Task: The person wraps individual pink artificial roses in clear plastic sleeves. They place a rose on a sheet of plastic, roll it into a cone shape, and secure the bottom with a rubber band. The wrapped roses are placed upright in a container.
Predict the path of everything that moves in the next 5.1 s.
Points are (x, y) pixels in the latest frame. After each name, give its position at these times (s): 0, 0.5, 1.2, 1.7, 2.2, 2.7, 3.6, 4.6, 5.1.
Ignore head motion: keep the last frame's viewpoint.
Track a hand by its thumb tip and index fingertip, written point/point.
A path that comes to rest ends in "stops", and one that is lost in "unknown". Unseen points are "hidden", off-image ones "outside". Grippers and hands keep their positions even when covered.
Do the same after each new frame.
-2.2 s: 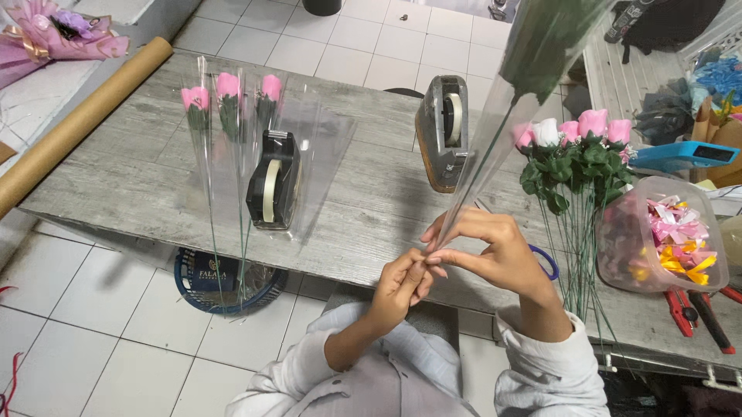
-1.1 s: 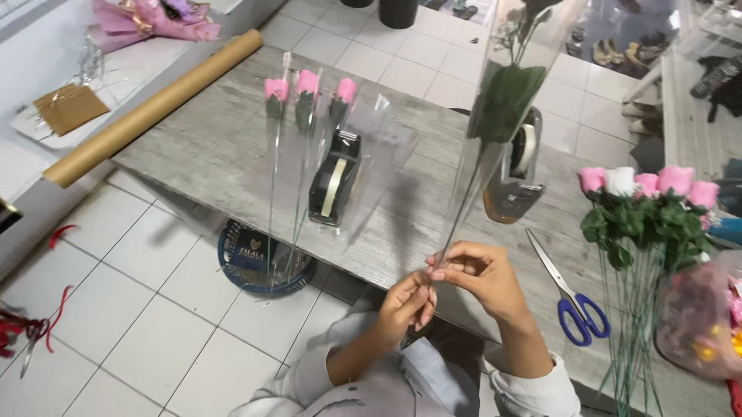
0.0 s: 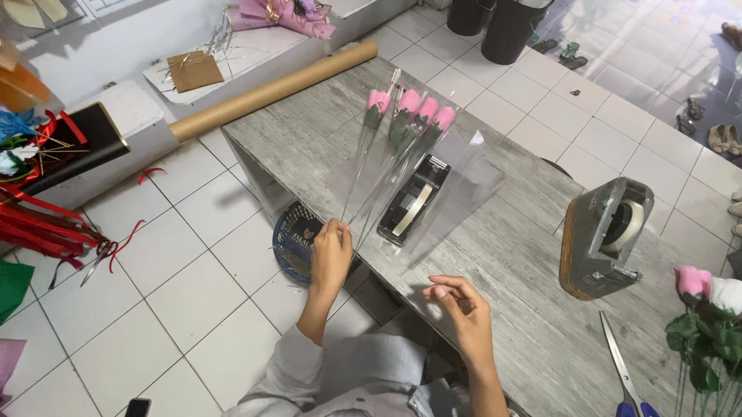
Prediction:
clear plastic sheet: hidden hidden (450, 197) (451, 198) (455, 201) (457, 206) (622, 311) (551, 378) (565, 363)
left hand: (345, 231)/(345, 232) (344, 226)/(342, 229) (409, 256)/(405, 244) (414, 255)/(415, 251) (415, 234)/(388, 206) (413, 232)/(380, 209) (417, 228)/(361, 209) (505, 309)/(514, 279) (516, 407)/outside
right hand: (439, 289)/(430, 281) (443, 286)/(435, 280) (424, 247)/(427, 226) (417, 243)/(419, 239) (433, 241)/(434, 246) (475, 238)/(473, 242) (727, 360)/(730, 366) outside outside

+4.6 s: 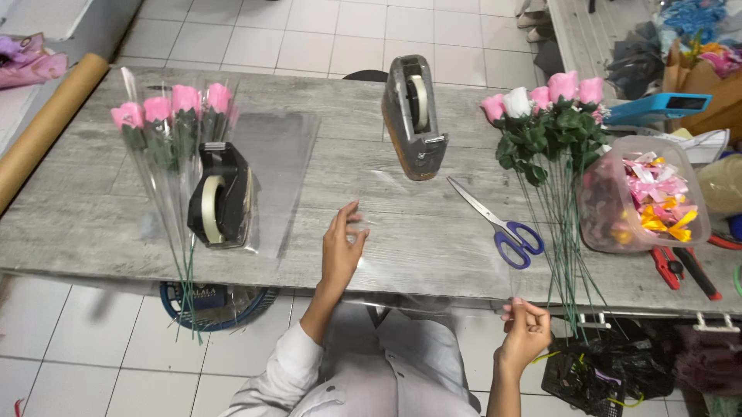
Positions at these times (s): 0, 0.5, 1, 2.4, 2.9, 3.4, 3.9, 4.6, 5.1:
clear plastic sheet: (431, 257) (436, 237) (437, 246) (428, 241) (423, 240) (424, 244) (418, 245) (427, 239) (436, 239)
pink artificial rose: hidden hidden hidden (412, 229) (408, 241) (403, 246) (385, 242) (398, 243) (410, 244)
left hand: (368, 231)/(357, 203) (422, 297)/(457, 280) (444, 297)/(466, 290) (422, 305)/(440, 287) (403, 278)/(392, 281) (414, 292)/(417, 280) (400, 292)/(418, 268) (382, 225)/(378, 220) (387, 198)/(382, 205)
right hand: (517, 299)/(522, 305) (513, 302)/(526, 305) (571, 248)/(583, 242) (501, 308)/(498, 306) (494, 320)/(496, 301) (487, 318)/(493, 304) (479, 304)/(474, 296) (500, 306)/(497, 294) (511, 303)/(513, 305)

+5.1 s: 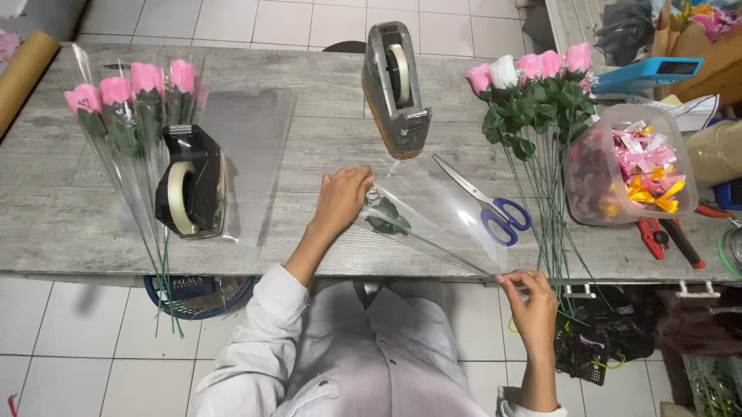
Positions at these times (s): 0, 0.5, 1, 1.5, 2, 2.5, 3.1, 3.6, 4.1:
clear plastic sheet: (423, 218) (422, 222) (425, 215) (435, 213) (438, 220) (446, 216) (445, 215) (442, 220) (441, 223)
pink artificial rose: (397, 225) (398, 220) (404, 216) (406, 215) (408, 221) (420, 221) (421, 219) (415, 224) (414, 231)
left hand: (371, 177)/(366, 185) (379, 167)/(372, 155) (454, 285)/(479, 274) (466, 275)/(472, 267) (465, 277)/(462, 255) (438, 252)/(434, 221) (444, 260)/(447, 224) (456, 271)/(459, 245) (429, 258)/(425, 230)
right hand: (501, 280)/(503, 281) (499, 292)/(499, 287) (502, 290)/(500, 283) (500, 297)/(499, 286) (506, 301)/(503, 289) (509, 303)/(505, 292) (511, 301)/(503, 295) (510, 302)/(506, 296) (514, 308)/(509, 299)

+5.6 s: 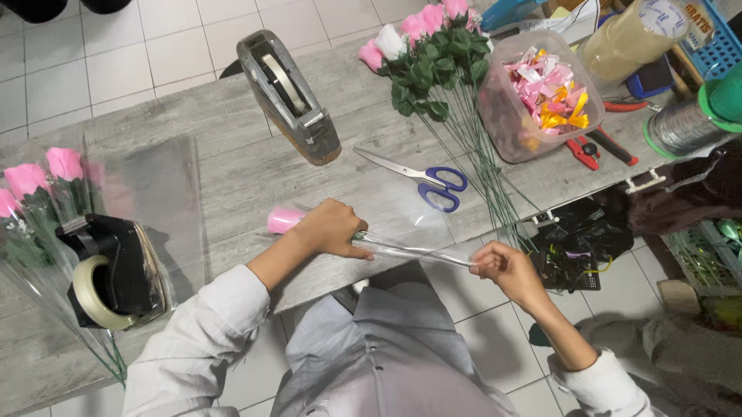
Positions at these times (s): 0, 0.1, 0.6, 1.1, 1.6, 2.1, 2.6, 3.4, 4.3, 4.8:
clear plastic sheet: (373, 229) (376, 230) (377, 229) (371, 229) (369, 230) (376, 225) (376, 231) (376, 234) (362, 229) (357, 239)
left hand: (368, 258)/(355, 236) (369, 257)/(355, 235) (369, 257)/(354, 233) (351, 251)/(349, 222) (335, 249)/(340, 225) (349, 251)/(370, 220) (374, 241)/(381, 225) (359, 246)/(371, 229) (423, 268)/(425, 266) (394, 245)/(395, 241)
right hand: (473, 271)/(473, 257) (473, 275)/(475, 252) (477, 268)/(473, 261) (482, 270)/(476, 261) (482, 266)/(477, 264) (489, 265)/(480, 263) (481, 273)/(478, 261) (488, 273)/(482, 267) (477, 280)/(472, 277) (475, 302)/(471, 301)

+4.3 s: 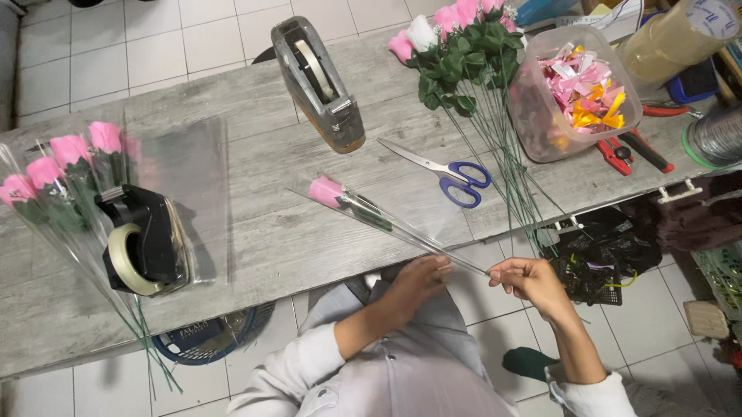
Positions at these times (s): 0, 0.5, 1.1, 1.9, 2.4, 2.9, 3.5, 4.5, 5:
clear plastic sheet: (383, 218) (378, 226) (366, 217) (333, 208) (324, 204) (316, 197) (323, 197) (356, 205) (374, 177)
pink artificial rose: (380, 221) (376, 228) (364, 214) (327, 202) (315, 199) (309, 191) (319, 191) (356, 203) (374, 177)
left hand: (443, 258)/(444, 258) (415, 232)/(416, 229) (361, 189)/(354, 179) (350, 202)/(363, 209) (336, 199)/(351, 199) (348, 207)/(369, 228) (334, 207)/(358, 201) (379, 261)/(381, 275) (389, 242)/(385, 262)
right hand: (496, 275)/(491, 273) (492, 298)/(488, 296) (464, 295)/(463, 293) (430, 285)/(429, 287) (434, 274)/(428, 272) (422, 276)/(417, 269) (418, 269)/(411, 266) (408, 283)/(410, 279) (435, 241)/(423, 206)

